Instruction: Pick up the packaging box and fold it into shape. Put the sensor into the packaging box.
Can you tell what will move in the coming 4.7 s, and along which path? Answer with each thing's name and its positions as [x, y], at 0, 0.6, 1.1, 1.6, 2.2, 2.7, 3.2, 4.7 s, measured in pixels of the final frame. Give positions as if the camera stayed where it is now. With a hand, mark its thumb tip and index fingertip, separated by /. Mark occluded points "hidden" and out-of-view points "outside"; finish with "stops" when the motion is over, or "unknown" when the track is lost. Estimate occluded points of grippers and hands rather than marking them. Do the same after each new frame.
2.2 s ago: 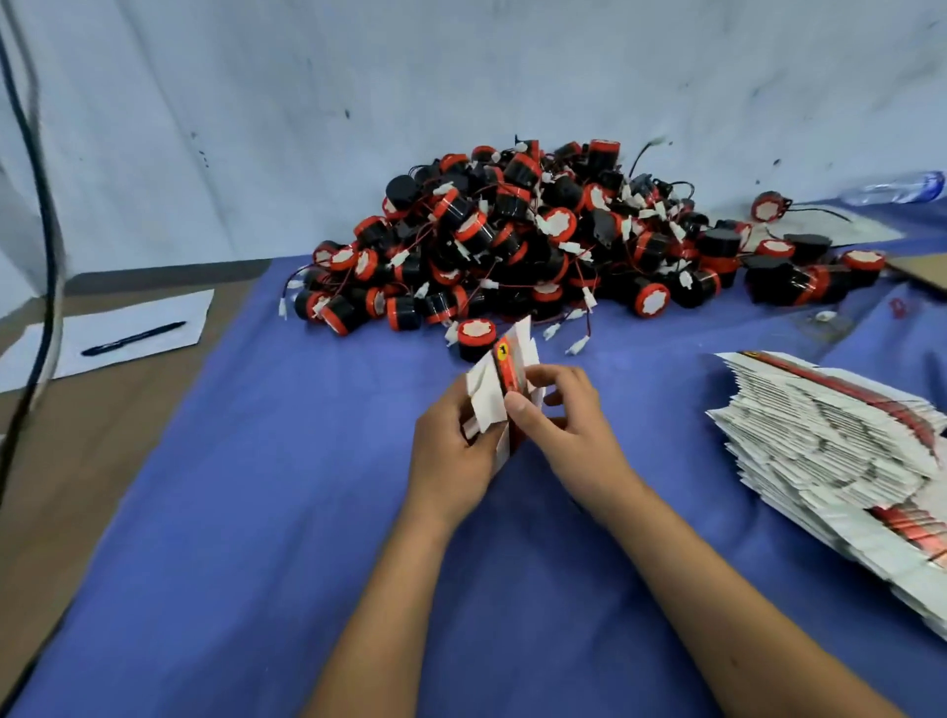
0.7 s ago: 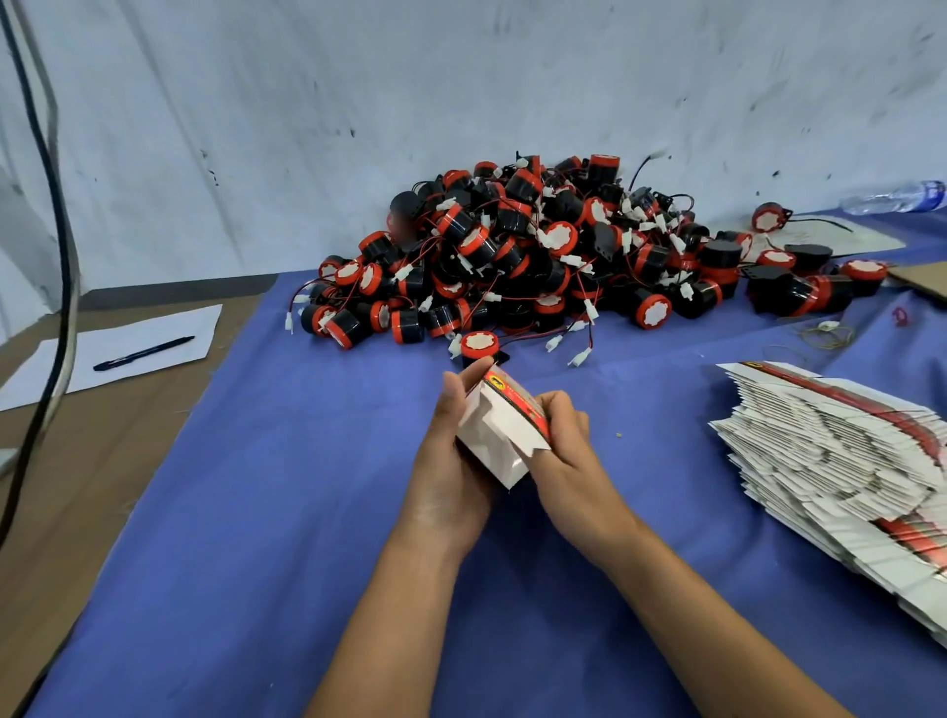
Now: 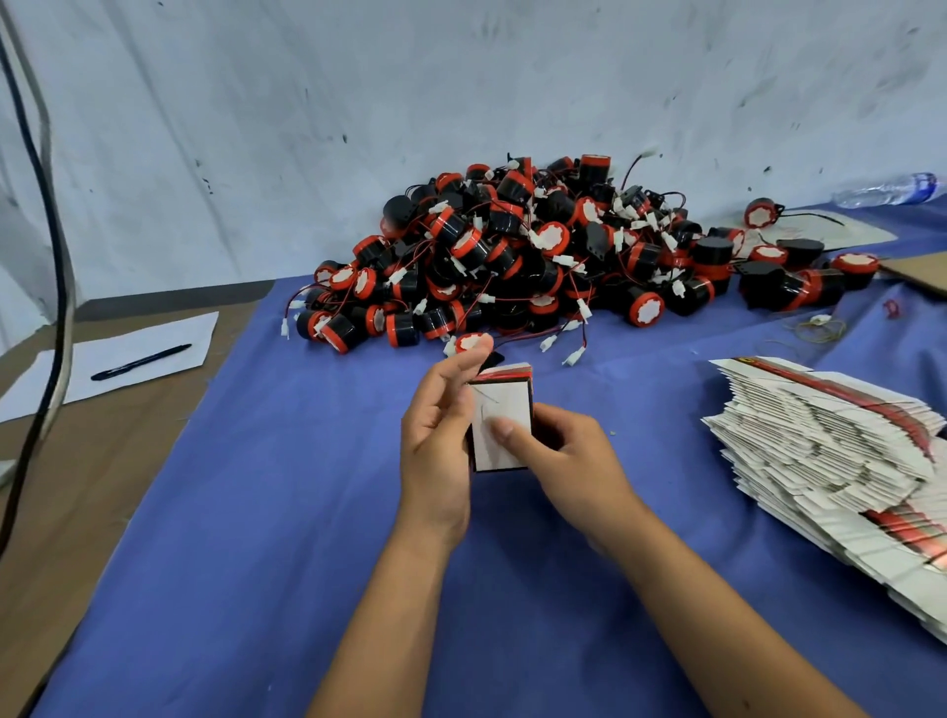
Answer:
red and white packaging box: [500, 419] [501, 419] [439, 419] [432, 417] [460, 436] [482, 426] [504, 404] [517, 405]
black and red wired sensor: [473, 346] [473, 346] [473, 346] [483, 332] [461, 418] [481, 433] hidden hidden
left hand: [467, 387]/[486, 356] [455, 380]/[490, 382] [389, 410]/[399, 408] [395, 408]/[400, 410] [423, 399]/[454, 399] [466, 425]/[463, 399] [487, 430]/[485, 429] [503, 463]/[497, 424]
right hand: [496, 413]/[486, 418] [501, 426]/[497, 399] [497, 350]/[495, 342] [462, 349]/[484, 322] [470, 436]/[470, 397] [536, 417]/[532, 396] [498, 415]/[495, 415] [493, 441]/[503, 462]

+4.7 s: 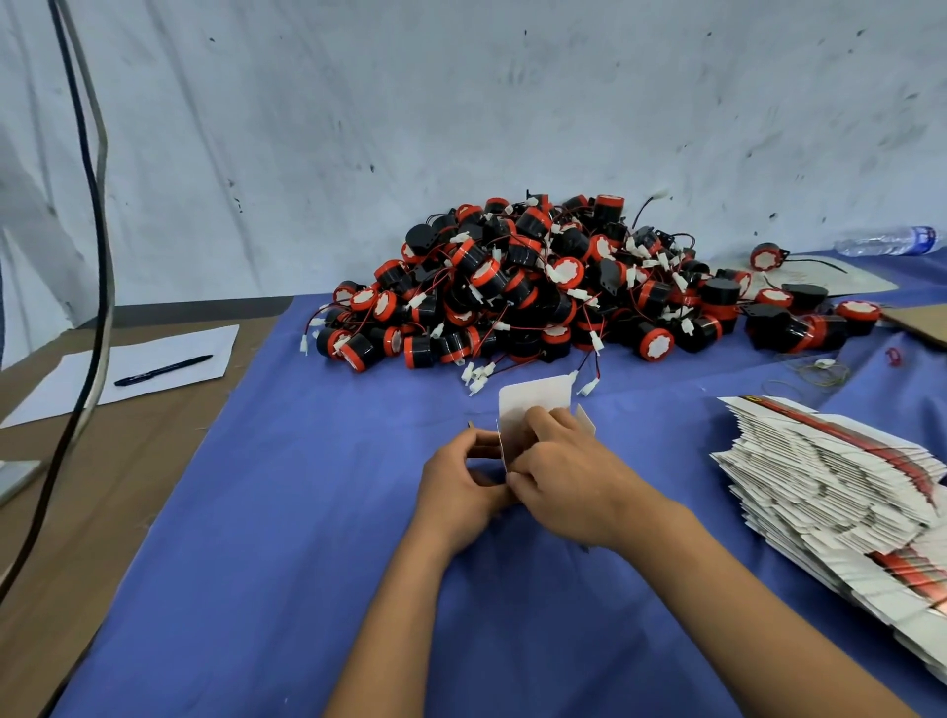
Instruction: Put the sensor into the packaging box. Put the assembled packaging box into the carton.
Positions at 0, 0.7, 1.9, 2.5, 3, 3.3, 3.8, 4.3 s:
red and white packaging box: [533, 432] [532, 475] [524, 473] [523, 470] [517, 462] [513, 461] outside hidden
left hand: [516, 489]/[512, 450] [519, 460]/[522, 440] [525, 502]/[513, 433] [513, 470]/[511, 458] [502, 480]/[514, 462] [522, 488]/[507, 473] outside unknown
right hand: [509, 467]/[517, 488] [549, 457]/[524, 443] [519, 468]/[498, 442] [551, 466]/[538, 460] [534, 483]/[537, 469] [545, 486]/[532, 474] outside unknown

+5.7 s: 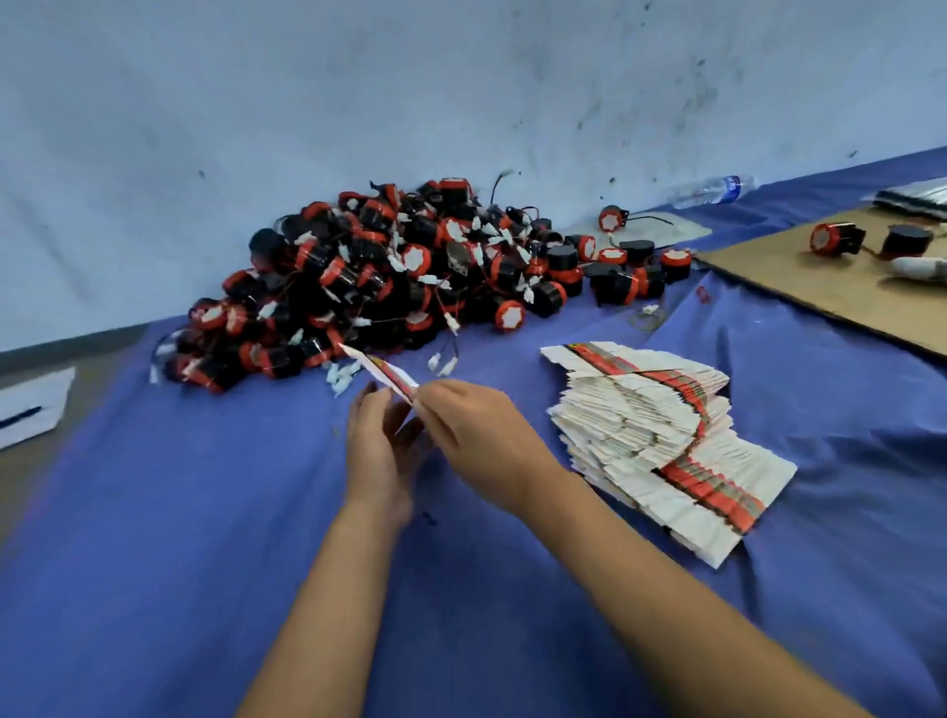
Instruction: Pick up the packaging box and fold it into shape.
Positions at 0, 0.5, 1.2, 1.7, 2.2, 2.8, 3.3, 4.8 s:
red and white packaging box: [385, 375] [358, 426] [350, 458] [299, 453] [344, 439] [343, 428] [347, 429] [353, 447]
left hand: [387, 393]/[410, 392] [350, 449]/[366, 418] [353, 477]/[364, 415] [298, 429]/[313, 399] [303, 403]/[337, 396] [286, 409]/[329, 370] [298, 414]/[332, 380] [304, 410]/[348, 394]
right hand: [424, 407]/[430, 419] [352, 430]/[383, 407] [353, 416]/[351, 449] [306, 490]/[318, 470] [333, 468]/[346, 445] [339, 439]/[343, 410] [338, 449]/[337, 422] [359, 460]/[347, 424]

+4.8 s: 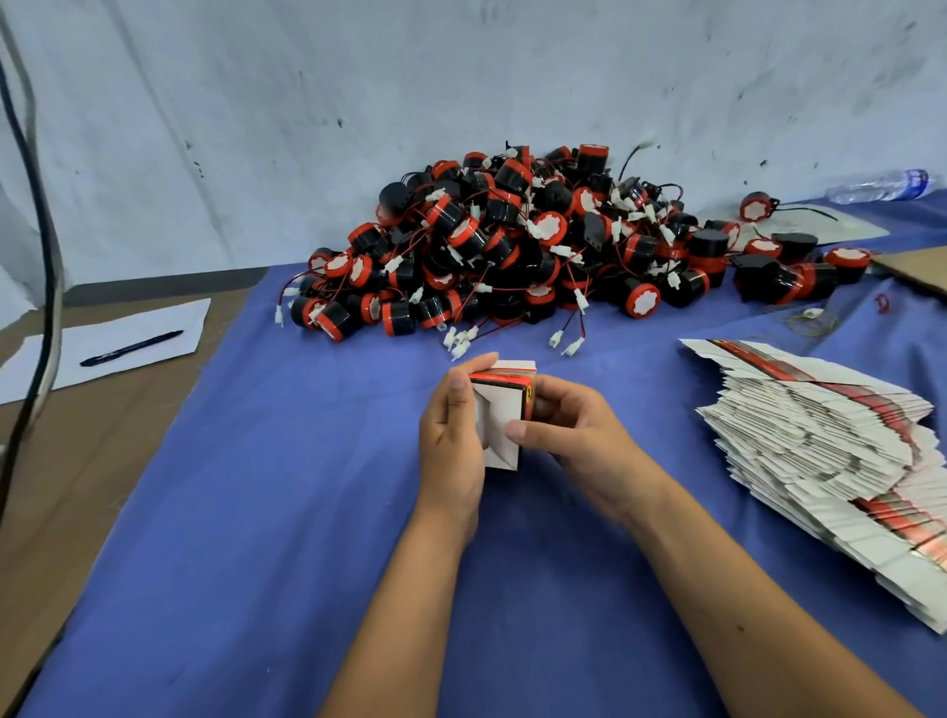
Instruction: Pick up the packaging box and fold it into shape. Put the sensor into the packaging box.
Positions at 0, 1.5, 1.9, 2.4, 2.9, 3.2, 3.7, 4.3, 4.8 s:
red and white packaging box: [502, 413] [494, 408] [488, 400] [420, 404] [388, 408] [407, 412] [462, 420] [478, 423] [493, 438]
black and red wired sensor: hidden hidden hidden hidden [429, 338] [562, 456] [532, 396] [483, 408] [489, 427]
left hand: [460, 366]/[500, 357] [456, 370]/[488, 358] [464, 383]/[456, 379] [366, 407]/[373, 389] [342, 426]/[338, 403] [361, 423]/[357, 401] [432, 418]/[437, 392] [469, 422]/[478, 390] [462, 410]/[477, 385]
right hand: [509, 428]/[493, 389] [504, 409]/[495, 381] [486, 442]/[460, 405] [451, 329]/[444, 296] [425, 345]/[429, 336] [512, 378]/[559, 421] [534, 439]/[512, 384] [515, 418]/[465, 397] [487, 405]/[486, 399]

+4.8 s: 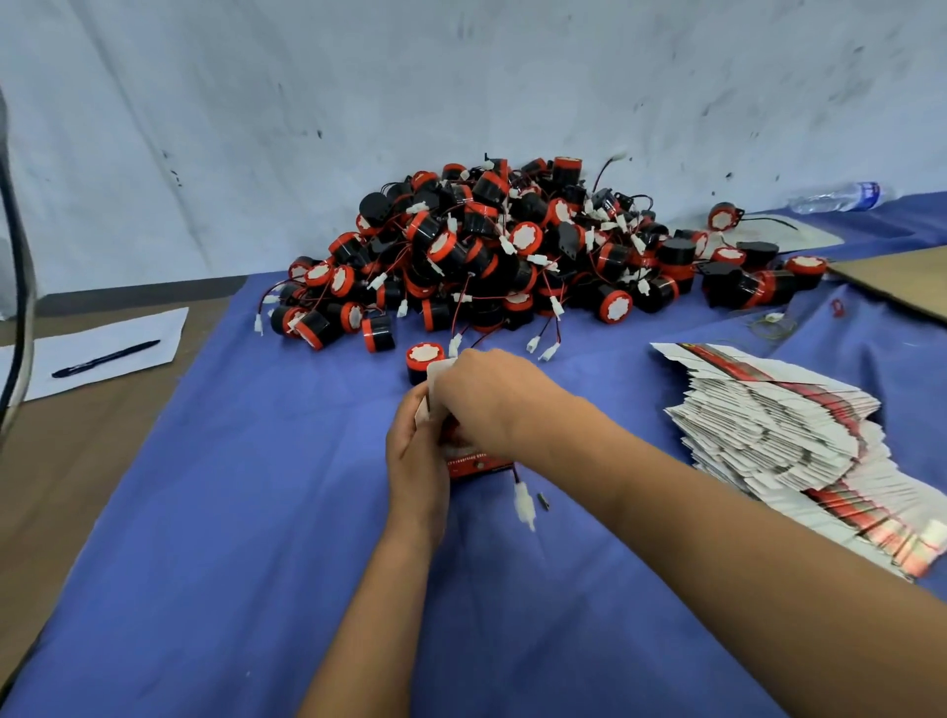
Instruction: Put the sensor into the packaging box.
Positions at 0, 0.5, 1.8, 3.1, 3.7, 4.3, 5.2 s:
red and white packaging box: [471, 441] [474, 440] [502, 425] [507, 418] [517, 412] [512, 434] [500, 443]
black and red wired sensor: [466, 431] [480, 429] [503, 432] hidden hidden [507, 437] hidden
left hand: [440, 415]/[455, 390] [429, 414]/[457, 391] [486, 425]/[482, 405] [489, 433]/[489, 429] [516, 461]/[501, 407] [482, 423]/[486, 408] [492, 464]/[494, 424]
right hand: [464, 409]/[463, 403] [447, 416]/[455, 419] [510, 396]/[507, 407] [476, 424]/[483, 436] [492, 447]/[496, 461] [525, 414]/[512, 385] [493, 459]/[493, 422]

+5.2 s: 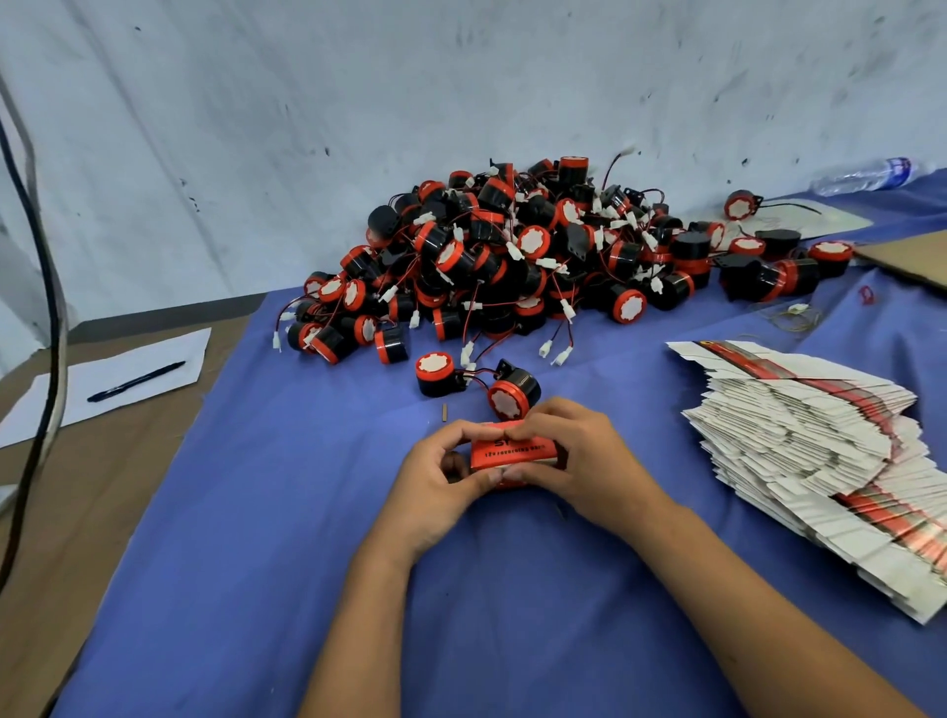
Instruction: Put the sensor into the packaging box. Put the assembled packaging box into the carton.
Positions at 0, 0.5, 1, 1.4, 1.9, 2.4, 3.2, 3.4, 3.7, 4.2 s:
flat red and white packaging box: hidden hidden hidden hidden hidden hidden hidden hidden [758, 355] [607, 354]
left hand: [506, 474]/[505, 434] [506, 485]/[495, 416] [505, 478]/[492, 413] [498, 449]/[501, 421] [492, 460]/[487, 447] [505, 455]/[515, 432] unknown
right hand: [506, 470]/[505, 432] [498, 471]/[501, 426] [512, 443]/[482, 414] [516, 451]/[514, 442] [517, 466]/[517, 451] [548, 480]/[524, 429] unknown

